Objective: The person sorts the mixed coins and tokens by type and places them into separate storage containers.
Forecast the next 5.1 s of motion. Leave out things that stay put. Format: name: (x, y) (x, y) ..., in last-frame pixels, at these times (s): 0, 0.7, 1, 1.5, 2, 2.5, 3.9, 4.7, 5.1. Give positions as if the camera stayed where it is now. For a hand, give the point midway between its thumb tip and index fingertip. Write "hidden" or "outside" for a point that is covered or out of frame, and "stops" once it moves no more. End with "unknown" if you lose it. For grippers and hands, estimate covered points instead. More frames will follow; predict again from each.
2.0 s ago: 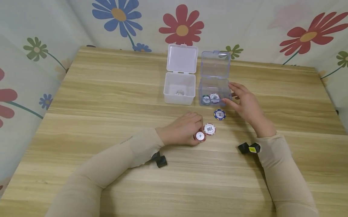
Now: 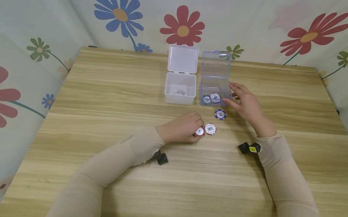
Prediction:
red poker chip marked 5: (200, 131) (201, 117) (205, 104) (210, 94) (214, 92) (213, 96) hidden (212, 98) (212, 98)
left hand: (197, 130) (199, 117) (202, 104) (206, 94) (211, 92) (212, 93) (213, 105) (209, 128) (207, 128)

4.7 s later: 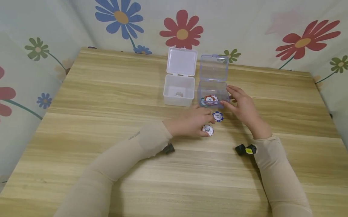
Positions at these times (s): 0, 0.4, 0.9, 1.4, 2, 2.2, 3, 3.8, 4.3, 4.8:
white poker chip marked 100: (208, 130) (208, 130) (208, 130) (207, 130) (208, 128) (208, 126) (209, 114) (210, 97) (214, 95) (214, 99)
left hand: (207, 129) (205, 129) (204, 130) (203, 130) (204, 128) (205, 126) (205, 114) (205, 97) (209, 96) (211, 94)

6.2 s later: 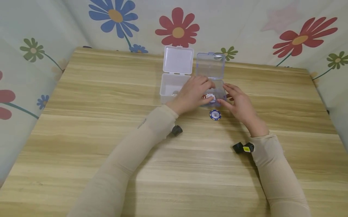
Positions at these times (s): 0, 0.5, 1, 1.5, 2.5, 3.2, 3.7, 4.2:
left hand: (210, 93) (214, 107) (213, 113) (213, 117) (211, 120) (211, 117) (211, 118) (209, 119)

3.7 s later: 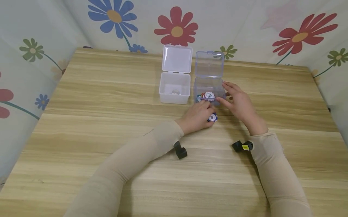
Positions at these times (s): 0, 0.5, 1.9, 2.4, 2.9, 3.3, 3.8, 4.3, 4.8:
blue poker chip marked 10: (213, 118) (212, 118) (213, 113) (208, 101) (209, 93) (208, 90) stops
left hand: (210, 117) (208, 118) (209, 113) (206, 102) (205, 94) (205, 91) stops

